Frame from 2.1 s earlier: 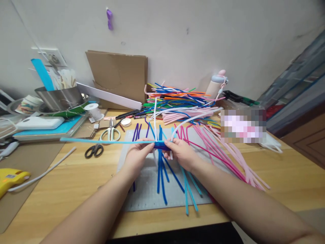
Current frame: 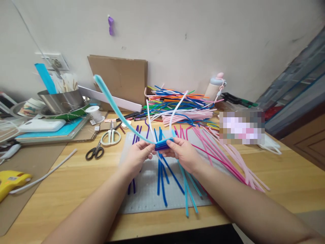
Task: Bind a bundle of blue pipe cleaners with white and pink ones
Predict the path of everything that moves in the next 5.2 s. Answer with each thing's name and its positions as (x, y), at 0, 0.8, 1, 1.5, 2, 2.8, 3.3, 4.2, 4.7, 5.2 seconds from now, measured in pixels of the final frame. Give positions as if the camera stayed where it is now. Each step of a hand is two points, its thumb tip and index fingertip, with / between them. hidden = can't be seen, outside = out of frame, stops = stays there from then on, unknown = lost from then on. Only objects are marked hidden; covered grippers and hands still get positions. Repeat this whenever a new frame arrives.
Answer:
blue and purple pipe cleaner bundle with white stems: (162, 144) (159, 162) (158, 158) (158, 149) (156, 148) (159, 150) (160, 150) (149, 142) stops
left hand: (155, 146)/(155, 147) (158, 153)/(159, 151) (158, 154)/(160, 151) (164, 158)/(165, 156) (163, 156)/(161, 156) (165, 158)/(163, 155) (166, 159)/(164, 157) (157, 148)/(157, 147) stops
right hand: (167, 142)/(163, 144) (165, 158)/(157, 156) (164, 156)/(158, 154) (162, 152)/(162, 153) (163, 150)/(163, 149) (163, 150)/(165, 154) (164, 157)/(162, 157) (167, 151)/(164, 150) (163, 153)/(156, 148) (165, 151)/(160, 152)

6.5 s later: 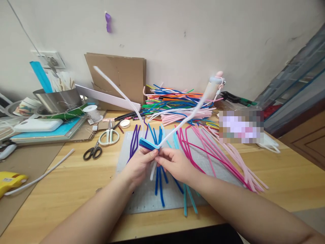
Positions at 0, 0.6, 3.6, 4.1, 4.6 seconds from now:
blue and purple pipe cleaner bundle with white stems: (148, 144) (141, 139) (154, 142) (157, 143) (151, 143)
left hand: (159, 151)/(161, 151) (151, 143)/(150, 143) unknown
right hand: (156, 158)/(157, 163) (150, 190)/(156, 194) (164, 147)/(162, 145) (168, 150)/(166, 149) (161, 154)/(161, 153)

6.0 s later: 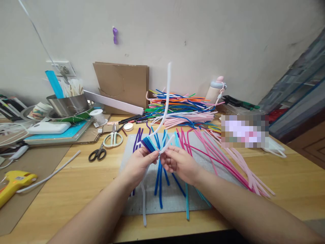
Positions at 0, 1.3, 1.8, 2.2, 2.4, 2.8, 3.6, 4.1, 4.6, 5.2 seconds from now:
left hand: (159, 152)/(160, 153) (163, 155)/(164, 154) (164, 157)/(164, 159) (162, 154)/(163, 158) (163, 156)/(164, 159) (162, 154)/(163, 158) (162, 155)/(163, 151) (161, 156)/(162, 154) (162, 156)/(162, 157) (164, 157)/(166, 154)
right hand: (164, 150)/(163, 156) (162, 153)/(165, 158) (162, 154)/(165, 157) (161, 154)/(162, 157) (162, 157)/(162, 159) (161, 154)/(161, 157) (162, 158)/(160, 163) (161, 157)/(162, 164) (160, 157)/(162, 165) (162, 156)/(162, 157)

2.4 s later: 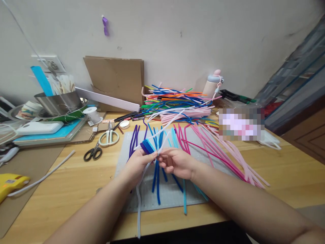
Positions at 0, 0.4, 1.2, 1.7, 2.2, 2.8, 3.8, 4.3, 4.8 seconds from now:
left hand: (159, 153)/(161, 156) (158, 151)/(159, 155) (158, 152)/(159, 147) (157, 153)/(159, 151) (158, 153)/(158, 154) (160, 154)/(162, 151) (158, 151)/(160, 147) stops

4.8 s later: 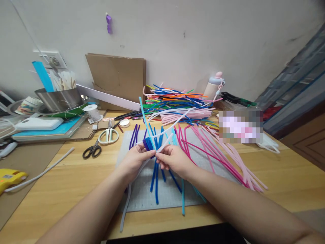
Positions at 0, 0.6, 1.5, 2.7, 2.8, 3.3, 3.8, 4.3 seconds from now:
blue and purple pipe cleaner bundle with white stems: (149, 144) (149, 144) (157, 153) (157, 157) (157, 157) (156, 155) (157, 160) (157, 159)
left hand: (157, 152)/(158, 147) (156, 149)/(157, 151) (163, 160)/(162, 163) (164, 164)/(163, 167) (164, 164)/(161, 168) (163, 163)/(161, 167) (162, 167)/(160, 172) (163, 168)/(158, 172)
right hand: (154, 153)/(156, 158) (154, 154)/(158, 161) (165, 144)/(165, 143) (165, 152)/(163, 151) (165, 152)/(163, 151) (165, 149)/(163, 150) (165, 160)/(165, 159) (162, 158)/(165, 158)

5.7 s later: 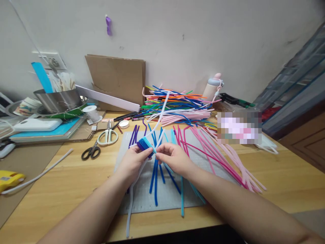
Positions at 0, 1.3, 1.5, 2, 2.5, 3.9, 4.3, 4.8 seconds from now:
left hand: (155, 149)/(154, 148) (156, 151)/(156, 151) (155, 150)/(156, 150) (155, 151)/(156, 154) (153, 147)/(154, 147) (156, 152)/(155, 151) (156, 153)/(156, 151) (155, 152)/(154, 150)
right hand: (155, 155)/(157, 154) (154, 154)/(156, 153) (155, 153)/(157, 154) (154, 154)/(156, 157) (155, 154)/(156, 153) (157, 149)/(158, 150) (156, 151)/(156, 153) (162, 145)/(163, 145)

